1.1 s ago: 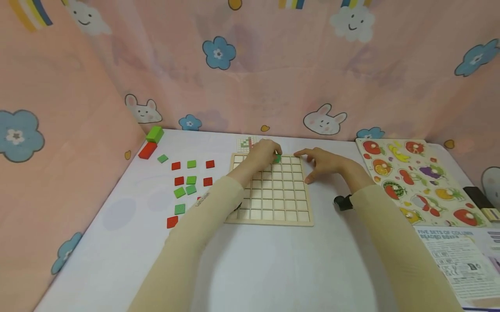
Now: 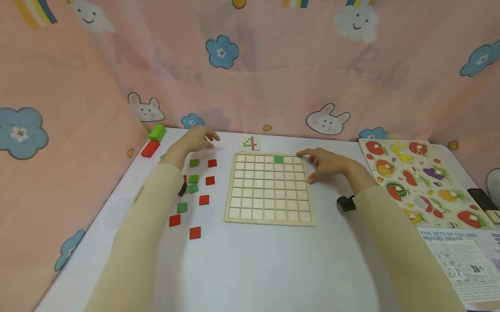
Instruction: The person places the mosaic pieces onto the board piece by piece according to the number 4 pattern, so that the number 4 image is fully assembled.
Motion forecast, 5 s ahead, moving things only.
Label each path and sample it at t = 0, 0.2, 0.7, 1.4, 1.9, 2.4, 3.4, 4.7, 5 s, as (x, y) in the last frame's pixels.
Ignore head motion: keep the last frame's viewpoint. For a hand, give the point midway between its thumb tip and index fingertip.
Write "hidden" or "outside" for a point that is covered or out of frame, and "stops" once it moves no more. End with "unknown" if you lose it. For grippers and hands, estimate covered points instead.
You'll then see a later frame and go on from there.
green square tile: (163, 157) (163, 157) (169, 157) (170, 163) (224, 154) (270, 164) stops
lime green square tile: (194, 163) (194, 163) (194, 163) (194, 163) (194, 163) (194, 163) (194, 163) (227, 155) (249, 164)
left hand: (217, 143) (191, 146) (173, 156) (174, 164) (226, 151) (273, 161) (222, 150) (228, 154) (250, 162)

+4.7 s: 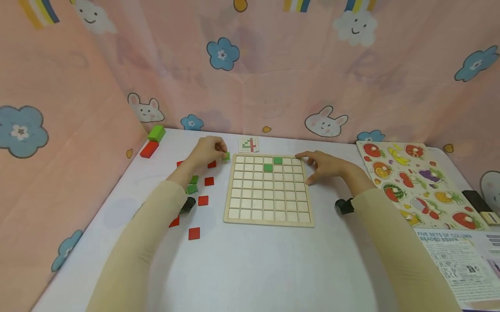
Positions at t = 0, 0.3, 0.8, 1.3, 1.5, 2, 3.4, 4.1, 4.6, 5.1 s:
lime green square tile: (227, 156) (248, 165) (259, 173) stops
lime green square tile: (194, 179) (194, 179) (194, 179) (194, 179) (194, 179) (194, 179) (224, 171) (248, 180) stops
left hand: (227, 155) (250, 163) (261, 171) (258, 171) (246, 164) (209, 169) (224, 169) (249, 178) (236, 175) (196, 185)

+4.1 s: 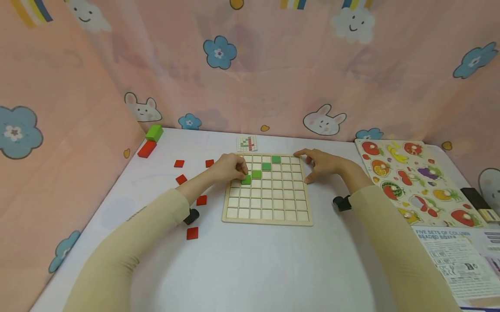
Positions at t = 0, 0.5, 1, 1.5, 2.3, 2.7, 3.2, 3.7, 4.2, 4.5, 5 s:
green square tile: (190, 188) (190, 188) (190, 188) (193, 186) (230, 181) (246, 189) stops
lime green square tile: (178, 191) (178, 191) (178, 191) (178, 191) (178, 191) (178, 191) (178, 191) (178, 191) (178, 191) (178, 192) (222, 182)
left hand: (248, 178) (234, 174) (194, 185) (196, 187) (230, 178) (247, 188) (244, 189) (191, 191) (181, 194) (180, 194) (222, 184)

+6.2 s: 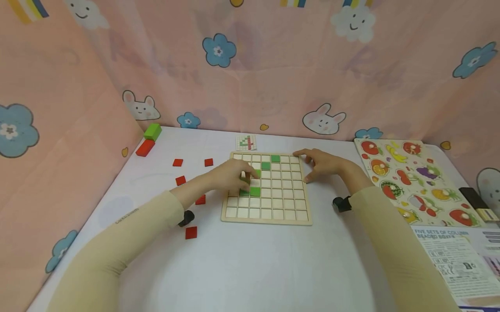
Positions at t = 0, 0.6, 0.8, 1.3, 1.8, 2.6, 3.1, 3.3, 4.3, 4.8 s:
green square tile: (178, 207) (178, 207) (178, 207) (182, 204) (206, 192) (267, 190) stops
red square tile: (209, 162) (209, 162) (209, 162) (209, 162) (209, 162) (209, 162) (209, 162) (209, 162) (209, 162) (226, 152)
left hand: (254, 185) (185, 191) (181, 202) (183, 205) (205, 191) (269, 190) (267, 190) (249, 166) (210, 163) (226, 152)

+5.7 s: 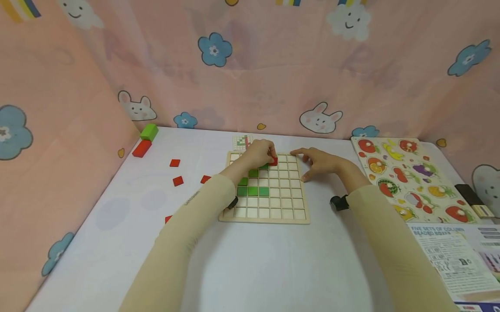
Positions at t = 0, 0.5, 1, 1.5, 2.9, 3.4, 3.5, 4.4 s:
red square tile: (174, 163) (174, 163) (174, 163) (174, 163) (252, 160) (273, 172) stops
left hand: (276, 160) (276, 164) (248, 146) (181, 156) (255, 159) (276, 169) (276, 171) (217, 163)

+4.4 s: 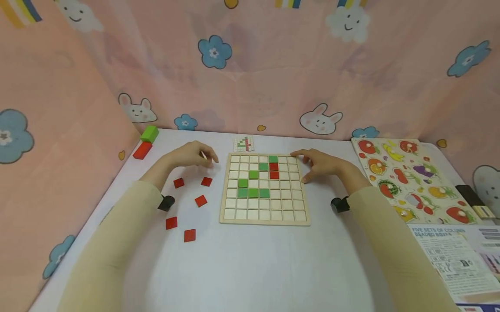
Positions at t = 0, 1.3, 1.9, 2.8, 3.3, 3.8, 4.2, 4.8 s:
red square tile: (206, 181) (215, 178) (269, 178) (275, 184) stops
red square tile: (179, 183) (179, 183) (179, 183) (179, 183) (179, 183) (179, 180) (208, 174) (271, 186)
left hand: (217, 164) (216, 176) (269, 175) (266, 172) (191, 177) (181, 181) (211, 172) (272, 183)

